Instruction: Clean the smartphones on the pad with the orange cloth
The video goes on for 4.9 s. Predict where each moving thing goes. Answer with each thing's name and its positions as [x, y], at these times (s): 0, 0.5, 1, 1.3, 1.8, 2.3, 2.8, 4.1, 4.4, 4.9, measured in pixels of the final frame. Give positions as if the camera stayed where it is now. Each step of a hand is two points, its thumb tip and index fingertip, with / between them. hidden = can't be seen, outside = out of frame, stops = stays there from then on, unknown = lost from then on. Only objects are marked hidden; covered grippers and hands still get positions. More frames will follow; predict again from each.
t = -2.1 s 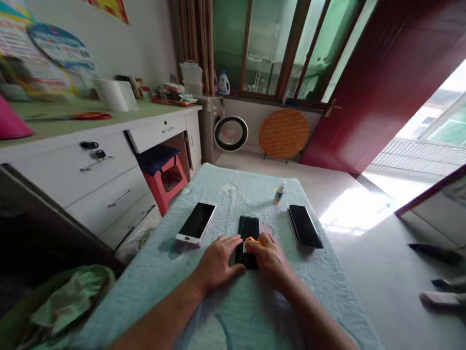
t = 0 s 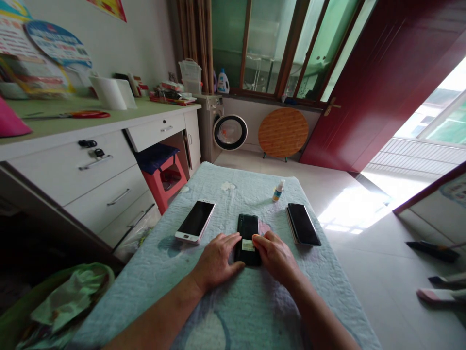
small orange cloth: [256, 238] [255, 238] [253, 240] [246, 244] [249, 237] [245, 239] [246, 241] [247, 215] [244, 220] [239, 215]
left hand: [242, 264]/[244, 238] [243, 263]/[243, 238] [243, 262]/[244, 240] [243, 261]/[243, 242] [244, 262]/[243, 241] [244, 261]/[244, 238] [244, 262]/[244, 241] [240, 262]/[244, 242] [242, 261]/[244, 246] [241, 261]/[245, 256]
right hand: [257, 243]/[253, 247] [256, 243]/[252, 248] [256, 247]/[252, 253] [251, 254]/[244, 256] [251, 241]/[246, 244] [248, 246]/[241, 247] [250, 248]/[243, 247] [249, 215]/[245, 219] [245, 224]/[243, 232] [241, 219]/[237, 224]

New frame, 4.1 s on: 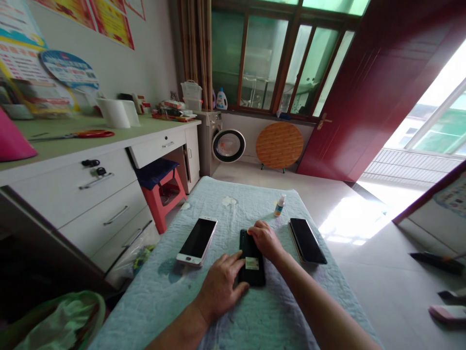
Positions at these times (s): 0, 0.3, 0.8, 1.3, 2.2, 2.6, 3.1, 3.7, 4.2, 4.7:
small orange cloth: [250, 232] [247, 239] [242, 233] [242, 232] [240, 241] [240, 236] [239, 232] [243, 227] [257, 230] [243, 227]
left hand: [246, 286]/[248, 263] [247, 285]/[248, 267] [246, 285]/[250, 278] stops
right hand: [253, 232]/[248, 237] [248, 242]/[247, 251] [244, 237]/[240, 242] [244, 240]/[240, 245] [243, 242]/[237, 247] [242, 260]/[239, 264] [242, 232]/[238, 236] [247, 230]/[242, 231] [260, 230]/[256, 232] [246, 229]/[242, 231]

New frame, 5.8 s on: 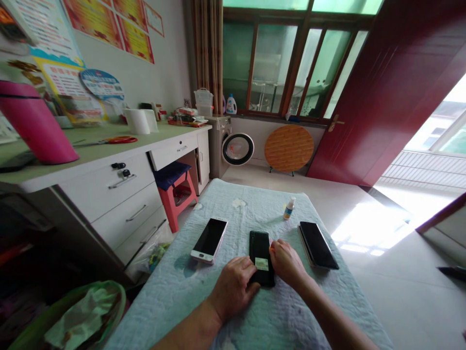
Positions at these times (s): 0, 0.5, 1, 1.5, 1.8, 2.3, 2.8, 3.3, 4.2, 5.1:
small orange cloth: [272, 248] [276, 277] [269, 236] [255, 229] [253, 244] [253, 232] [254, 244] [259, 231] [269, 233] [276, 273]
right hand: [273, 248]/[271, 254] [278, 276]/[275, 285] [271, 236]/[269, 239] [257, 229]/[253, 231] [256, 249]/[250, 252] [254, 236]/[250, 242] [254, 250]/[252, 253] [261, 234]/[257, 236] [270, 232]/[267, 233] [278, 278]/[271, 278]

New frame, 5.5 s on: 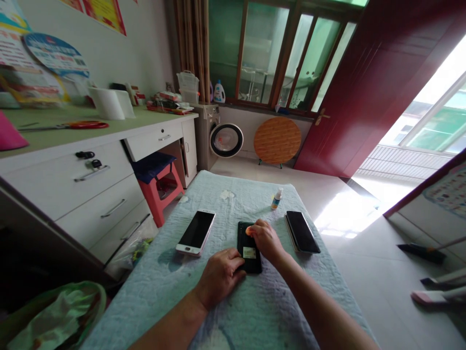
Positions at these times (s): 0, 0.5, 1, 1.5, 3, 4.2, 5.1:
small orange cloth: [250, 230] [242, 235] [255, 257] [242, 254] [238, 274] [252, 230] [254, 241]
left hand: [244, 270]/[246, 269] [244, 270]/[245, 270] [243, 270]/[240, 274] [244, 267]/[241, 251] [233, 265]/[244, 254] [244, 273]/[245, 261] [200, 288]/[204, 293]
right hand: [253, 232]/[247, 236] [244, 237]/[239, 243] [260, 259]/[252, 265] [246, 257]/[239, 264] [238, 271]/[234, 272] [255, 230]/[251, 233] [255, 246]/[256, 233]

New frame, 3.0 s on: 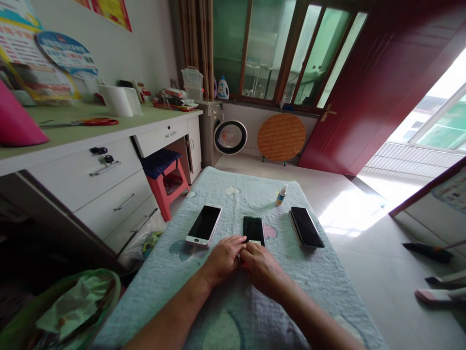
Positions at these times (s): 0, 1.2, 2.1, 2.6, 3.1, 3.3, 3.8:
small orange cloth: [244, 265] [257, 224] [259, 235] [260, 235] [259, 236] [257, 238] [252, 230]
left hand: [239, 257]/[250, 246] [249, 265]/[251, 253] [208, 276]/[212, 281] [198, 277]/[202, 281] [199, 277]/[203, 282] [198, 277]/[202, 283] [197, 284]/[203, 284]
right hand: [244, 262]/[240, 263] [260, 225]/[256, 227] [260, 239]/[261, 227] [259, 240]/[259, 229] [258, 242]/[256, 234] [256, 245]/[255, 239] [254, 231]/[252, 223]

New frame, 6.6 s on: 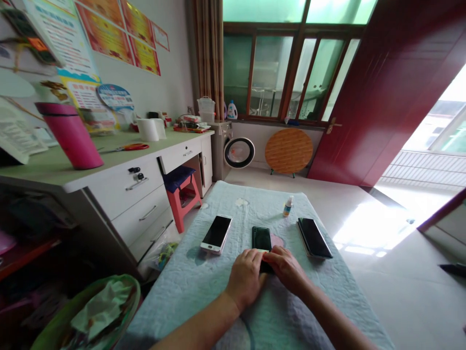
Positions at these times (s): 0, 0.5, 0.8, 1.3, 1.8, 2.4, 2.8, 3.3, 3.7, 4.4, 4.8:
small orange cloth: [266, 256] [257, 227] [253, 225] [268, 227] [272, 245] [271, 246] [265, 229] [263, 240] [266, 226] [267, 227] [263, 229]
left hand: [265, 273]/[266, 258] [263, 271]/[264, 268] [263, 271]/[265, 265] [263, 271]/[264, 267] [264, 270]/[264, 265] [264, 271]/[265, 265] [258, 270]/[264, 264] [259, 269]/[261, 256] stops
right hand: [267, 258]/[263, 264] [261, 226]/[256, 229] [255, 225]/[252, 228] [268, 226]/[268, 230] [272, 246]/[271, 253] [273, 244]/[274, 252] [267, 229]/[263, 232] [264, 240]/[263, 248] [266, 225]/[266, 229] [266, 225]/[267, 229] [262, 228]/[261, 230]

